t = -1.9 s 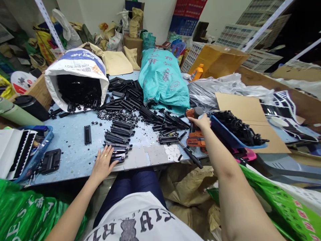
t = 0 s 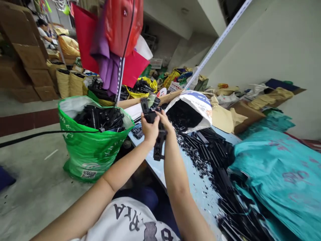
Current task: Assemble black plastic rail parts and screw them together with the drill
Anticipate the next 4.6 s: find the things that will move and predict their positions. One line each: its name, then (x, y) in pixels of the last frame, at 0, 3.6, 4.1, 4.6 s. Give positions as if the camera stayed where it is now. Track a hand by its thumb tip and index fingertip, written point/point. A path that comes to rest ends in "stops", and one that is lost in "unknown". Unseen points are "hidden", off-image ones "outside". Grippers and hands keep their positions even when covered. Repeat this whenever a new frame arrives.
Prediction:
green woven bag of parts: (94, 139) (93, 132) (99, 128) (83, 138)
left hand: (158, 117)/(145, 112) (103, 99)/(95, 98) unknown
right hand: (154, 111)/(155, 108) (125, 134)/(128, 146) (130, 131)/(130, 140) (149, 157)/(148, 159)

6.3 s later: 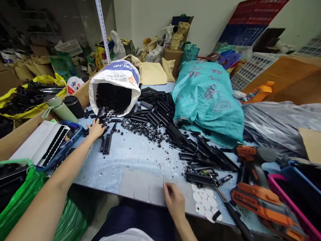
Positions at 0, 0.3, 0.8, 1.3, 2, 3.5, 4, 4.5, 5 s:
short black plastic arm: hidden (126, 147) (123, 170) (126, 171) (134, 177) hidden hidden (131, 188) (131, 188)
black plastic channel rail: hidden hidden (147, 129) (140, 178) (141, 181) (135, 179) (133, 181) (142, 180) (142, 180)
forked black plastic strut: hidden hidden hidden hidden hidden (157, 193) (156, 194) (163, 196) (164, 196)
right hand: (165, 185)/(164, 186) (154, 131)/(154, 131) (145, 133)/(147, 126) (143, 186)/(141, 174) (139, 187)/(138, 170) (164, 196)/(166, 191) (156, 197)/(160, 193) (162, 200)/(163, 193) (161, 141)/(160, 138)

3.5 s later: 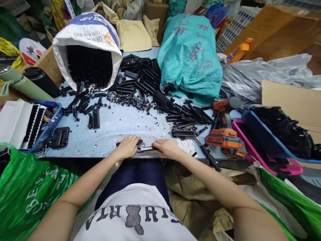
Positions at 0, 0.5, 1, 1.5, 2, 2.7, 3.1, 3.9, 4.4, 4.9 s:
black plastic channel rail: (129, 143) (128, 145) (136, 143) (136, 143) (136, 143) (136, 143) (138, 143) (134, 144) (135, 144) (138, 145)
left hand: (137, 146)/(141, 139) (142, 153)/(139, 143) (133, 112)/(135, 107) (123, 115)/(124, 112) (121, 138)/(124, 136) (122, 143)/(128, 140) (136, 150)/(138, 140) (146, 152)/(143, 143) (146, 154)/(143, 145) (141, 153)/(141, 143)
right hand: (155, 149)/(157, 146) (149, 151)/(152, 148) (154, 153)/(155, 149) (149, 108)/(148, 106) (149, 123)/(147, 120) (150, 143)/(149, 145) (151, 142)/(149, 144) (148, 147)/(144, 142) (150, 152)/(145, 144) (150, 152)/(155, 144)

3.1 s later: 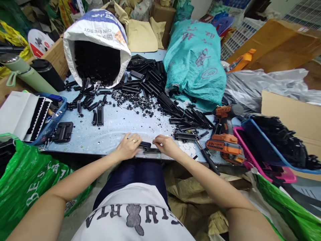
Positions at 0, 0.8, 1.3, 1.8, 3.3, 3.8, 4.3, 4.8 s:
black plastic channel rail: (140, 143) (137, 144) (137, 143) (140, 144) (125, 111) stops
short black plastic arm: hidden hidden hidden hidden hidden hidden (131, 138) (138, 137)
black plastic channel rail: hidden hidden hidden hidden (145, 120) (143, 142) (142, 139) (145, 144)
left hand: (139, 149)/(142, 140) (148, 152)/(146, 143) (148, 154)/(146, 145) (144, 152)/(144, 143) unknown
right hand: (154, 143)/(152, 145) (151, 147)/(148, 142) (152, 153)/(148, 144) (153, 152)/(157, 145) (149, 124)/(147, 116) (145, 147)/(142, 138) (141, 139)/(138, 133) (144, 141)/(141, 130)

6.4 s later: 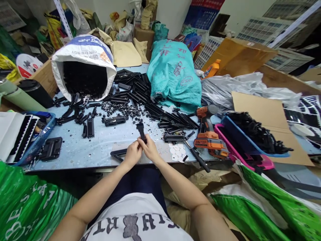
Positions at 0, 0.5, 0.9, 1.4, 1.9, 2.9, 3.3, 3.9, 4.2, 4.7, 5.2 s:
black plastic channel rail: (120, 152) (123, 151) (121, 153) (122, 149) (130, 147) (129, 147) (129, 148) (129, 150) (127, 152) (125, 151) (140, 170)
forked black plastic strut: (142, 134) (142, 156) (142, 155) (141, 149) (146, 151) (146, 151) (146, 151) (146, 151) (146, 151) (146, 151) hidden
left hand: (141, 146)/(143, 144) (135, 155)/(136, 147) (135, 160)/(134, 152) (137, 156)/(135, 146) (132, 125)/(134, 125) (119, 147)/(121, 145) (122, 149)/(124, 144) (135, 155)/(133, 152) (124, 157)/(122, 160) (124, 156)/(121, 157) (133, 159)/(129, 158)
right hand: (139, 139)/(140, 138) (143, 160)/(146, 156) (142, 157)/(143, 153) (143, 153)/(145, 149) (145, 118)/(144, 117) (140, 144)/(140, 145) (142, 149)/(139, 146) (139, 152)/(135, 143) (119, 154)/(114, 149) (126, 154)/(118, 149) (149, 166)/(153, 163)

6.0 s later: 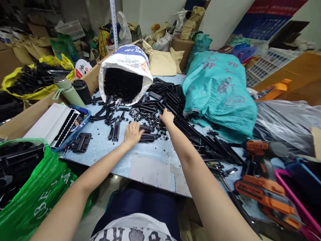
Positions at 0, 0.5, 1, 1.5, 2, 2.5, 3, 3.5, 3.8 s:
short black plastic arm: hidden hidden hidden (151, 159) (158, 160) (160, 157) (156, 160) (152, 167) (154, 167)
black plastic channel rail: hidden (157, 134) (156, 163) (162, 167) (165, 162) (169, 162) (165, 162) (165, 168) (166, 167)
left hand: (140, 130)/(137, 123) (110, 121)/(107, 119) (138, 159)/(139, 158) (152, 162)/(156, 155) (157, 165)/(160, 155) (158, 163)/(163, 154) (157, 157)/(159, 154) (157, 163)/(155, 167) (159, 163)/(158, 168)
right hand: (160, 115)/(164, 112) (154, 139)/(152, 135) (159, 171)/(158, 157) (163, 164)/(159, 152) (165, 169)/(165, 154) (166, 169)/(165, 153) (166, 169)/(167, 152) (163, 175)/(166, 157) (164, 175)/(167, 157)

